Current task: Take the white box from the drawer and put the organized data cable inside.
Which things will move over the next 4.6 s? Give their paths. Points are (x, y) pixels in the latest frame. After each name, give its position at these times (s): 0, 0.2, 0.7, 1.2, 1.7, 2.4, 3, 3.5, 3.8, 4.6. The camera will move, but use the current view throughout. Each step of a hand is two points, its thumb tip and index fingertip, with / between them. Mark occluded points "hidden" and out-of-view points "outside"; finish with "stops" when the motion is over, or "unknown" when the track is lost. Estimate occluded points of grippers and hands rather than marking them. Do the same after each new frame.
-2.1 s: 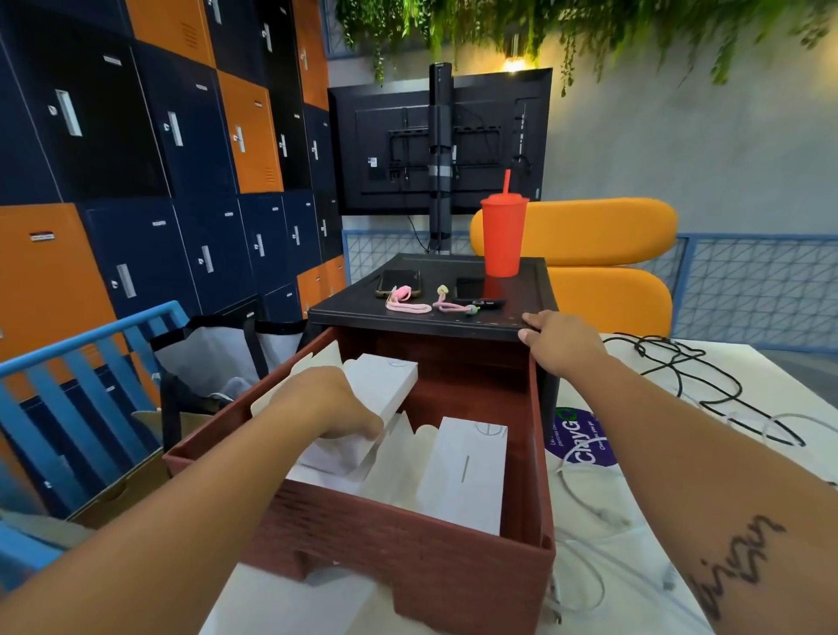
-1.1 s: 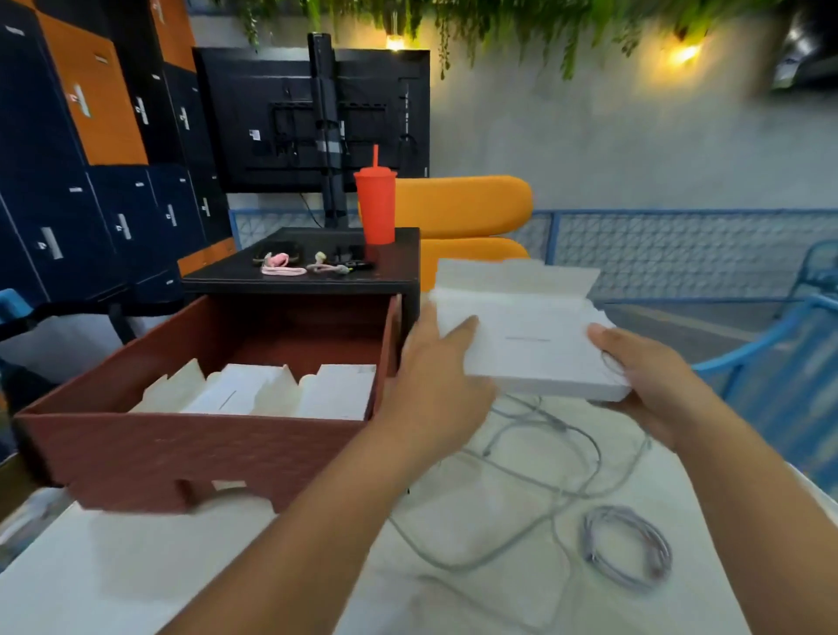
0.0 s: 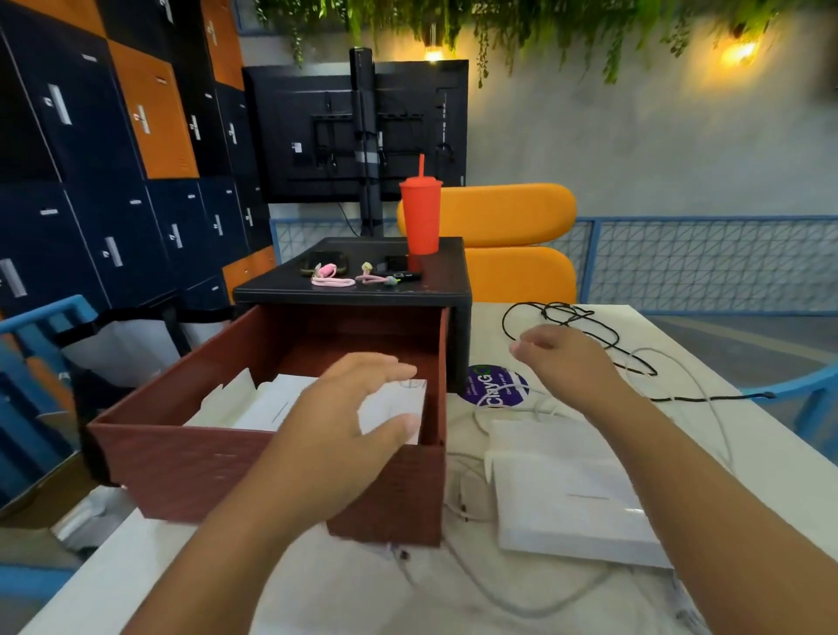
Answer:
white cardboard box: (576, 495) (576, 495) (576, 495) (576, 495) (576, 495) (576, 495) (575, 498) (552, 494) (521, 482) (502, 475)
red-brown plastic drawer: (281, 432) (281, 432) (292, 426) (323, 382) (344, 355) stops
small bundled data cable: (687, 605) (687, 605) (687, 605) (687, 605) (687, 605) (687, 605) (687, 605) (687, 605) (719, 599) (717, 568)
left hand: (420, 407)/(431, 364) (353, 439)/(362, 425) (344, 440)/(331, 451) (373, 367)/(369, 376) (383, 333)/(379, 339) (423, 385)/(398, 330) (521, 489)/(493, 453) (490, 523)/(455, 417) (457, 509)/(420, 410) (444, 510)/(413, 400)
right hand: (510, 338)/(514, 332) (453, 297)/(460, 289) (436, 290)/(440, 282) (440, 289)/(439, 280) (443, 288)/(439, 280) (512, 336)/(508, 317) (629, 474)/(642, 445) (639, 529)/(645, 443) (679, 578)/(677, 570) (721, 565)/(676, 536)

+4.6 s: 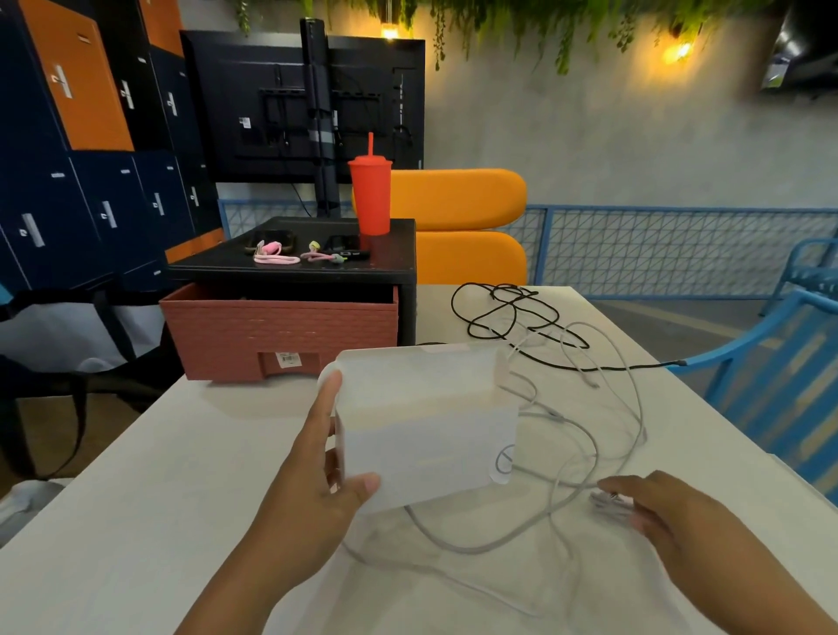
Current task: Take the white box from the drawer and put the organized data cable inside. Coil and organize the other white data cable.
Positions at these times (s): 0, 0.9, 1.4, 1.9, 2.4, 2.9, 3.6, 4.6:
white cardboard box: (426, 429) (414, 425) (365, 389) (316, 345) (310, 366) (313, 378) stops
small bundled data cable: (615, 504) (449, 412) (423, 381) (352, 336) (335, 359) stops
thin white data cable: (458, 584) (458, 584) (458, 584) (458, 584) (458, 584) (458, 584) (436, 573) (451, 573)
left hand: (377, 469)/(342, 364) (373, 462)/(336, 359) (312, 427)/(287, 331) (274, 375)/(247, 301) (268, 392)/(236, 332) (328, 437)/(313, 423) (317, 464)/(333, 479) (288, 455)/(327, 422)
right hand: (620, 502)/(585, 480) (480, 439)/(442, 429) (479, 374)/(448, 354) (447, 418)/(434, 405) (444, 443)/(429, 426) (449, 441)/(440, 440) (514, 608)/(524, 588) (642, 449)/(623, 441)

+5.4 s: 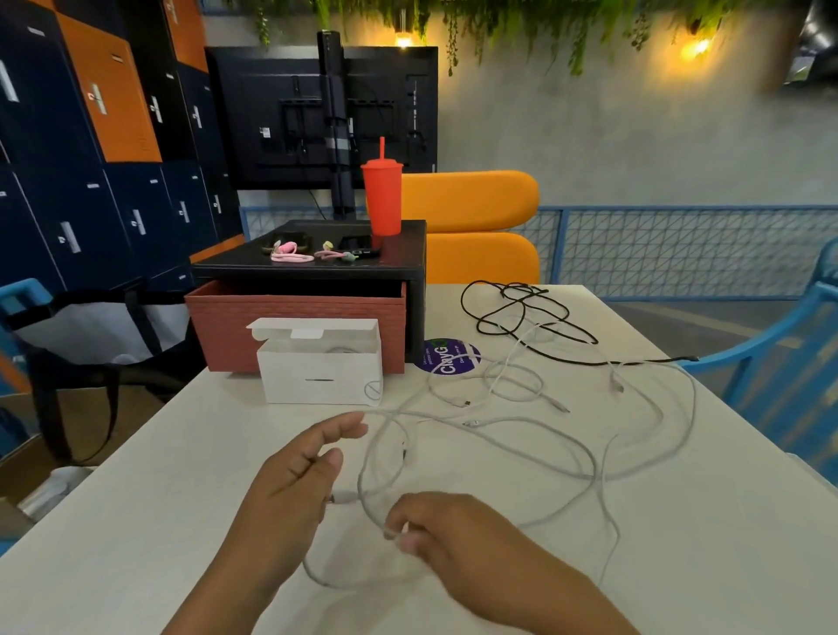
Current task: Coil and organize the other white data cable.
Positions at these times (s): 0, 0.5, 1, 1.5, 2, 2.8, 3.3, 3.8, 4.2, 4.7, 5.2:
thick white data cable: (399, 530) (428, 508) (589, 335) (440, 381) (429, 414) (463, 255) (424, 263) (400, 283) (457, 279) (456, 278) (459, 267)
thin white data cable: (367, 584) (421, 434) stops
left hand: (333, 442)/(370, 423) (458, 447)/(471, 431) (390, 376)/(398, 380) (387, 268)/(387, 304) (416, 289)/(430, 301) (384, 246)/(394, 271) (360, 219)/(372, 209) (364, 223)/(377, 213) (442, 276)/(464, 282) (466, 286)/(473, 276) (429, 268)/(442, 272)
right hand: (392, 525)/(372, 521) (453, 494)/(460, 526) (795, 306)/(805, 294) (595, 418)/(576, 421) (419, 362)/(440, 308) (480, 280)/(467, 279) (451, 306)/(455, 322) (414, 325)/(430, 344) (457, 279)/(467, 283) (470, 241)/(476, 281) (485, 240)/(490, 279)

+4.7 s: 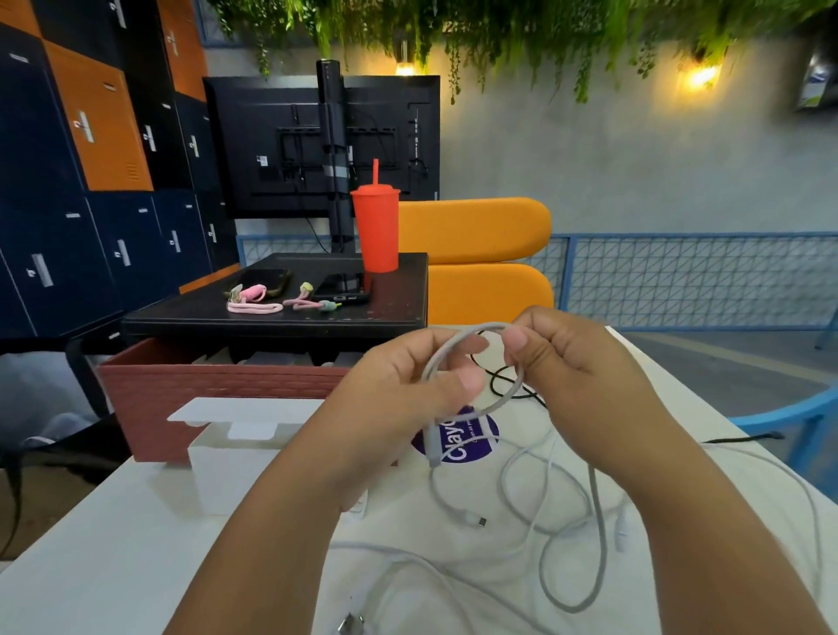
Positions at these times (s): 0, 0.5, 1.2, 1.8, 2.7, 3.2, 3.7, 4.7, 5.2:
thick white data cable: (474, 373) (479, 352) (479, 341) (466, 359) (399, 326) (334, 299) (378, 302) (350, 300) (332, 292)
left hand: (489, 377)/(499, 357) (428, 342)/(449, 353) (440, 325)/(472, 327) (453, 356)/(468, 304) (372, 282)/(434, 284) (301, 296)/(363, 273) (339, 261)/(382, 278) (297, 270)/(349, 231) (273, 264)/(325, 221)
right hand: (496, 308)/(505, 371) (517, 301)/(528, 365) (530, 293)/(512, 351) (509, 306)/(505, 365) (486, 309)/(495, 330) (595, 344)/(592, 360) (616, 323)/(597, 287) (554, 416)/(543, 435) (654, 299)/(638, 284)

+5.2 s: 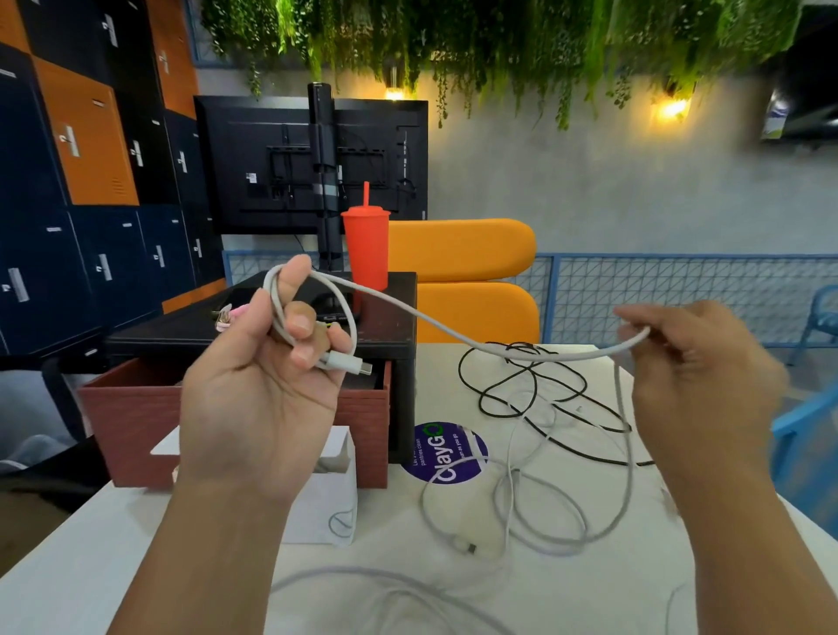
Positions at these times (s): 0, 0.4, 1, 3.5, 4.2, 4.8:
thick white data cable: (327, 317) (349, 334) (404, 369) (466, 402) (442, 399) (382, 353)
left hand: (271, 291)/(322, 249) (310, 299)/(360, 266) (365, 313)/(449, 326) (462, 382)/(454, 471) (433, 345)/(427, 402) (345, 312)/(405, 306)
right hand: (635, 325)/(620, 310) (594, 421)/(542, 390) (465, 389)/(460, 291) (460, 398)/(479, 408) (457, 363)/(468, 401) (504, 353)/(513, 378)

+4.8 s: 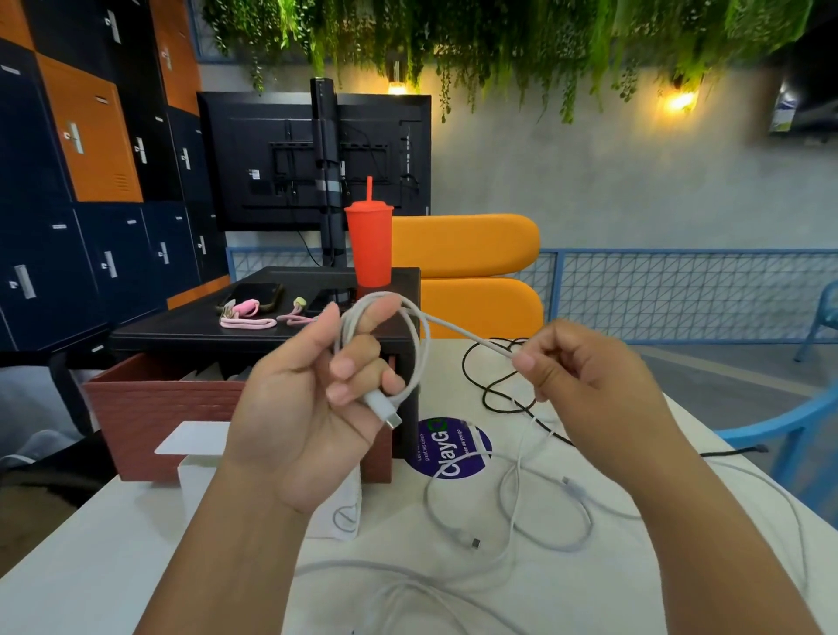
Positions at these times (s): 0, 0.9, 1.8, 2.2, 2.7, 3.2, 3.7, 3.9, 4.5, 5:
thick white data cable: (386, 347) (458, 393) (462, 395) (485, 397) (425, 350) (325, 309) (362, 348) (405, 361) (470, 410) (478, 381)
left hand: (349, 306)/(409, 300) (466, 382)/(467, 413) (447, 365)/(487, 385) (465, 363)/(521, 384) (389, 304)/(440, 324) (282, 290)/(338, 258) (373, 326)/(408, 308) (431, 360)/(451, 330) (448, 401)/(505, 403) (435, 318)/(466, 381)
right hand: (508, 347)/(518, 372) (476, 394)/(496, 412) (483, 352)/(474, 384) (489, 337)/(493, 372) (483, 333)/(521, 367) (500, 393)/(502, 421) (416, 494)/(392, 493) (440, 427)/(474, 466) (478, 348)/(451, 364) (498, 309)/(495, 363)

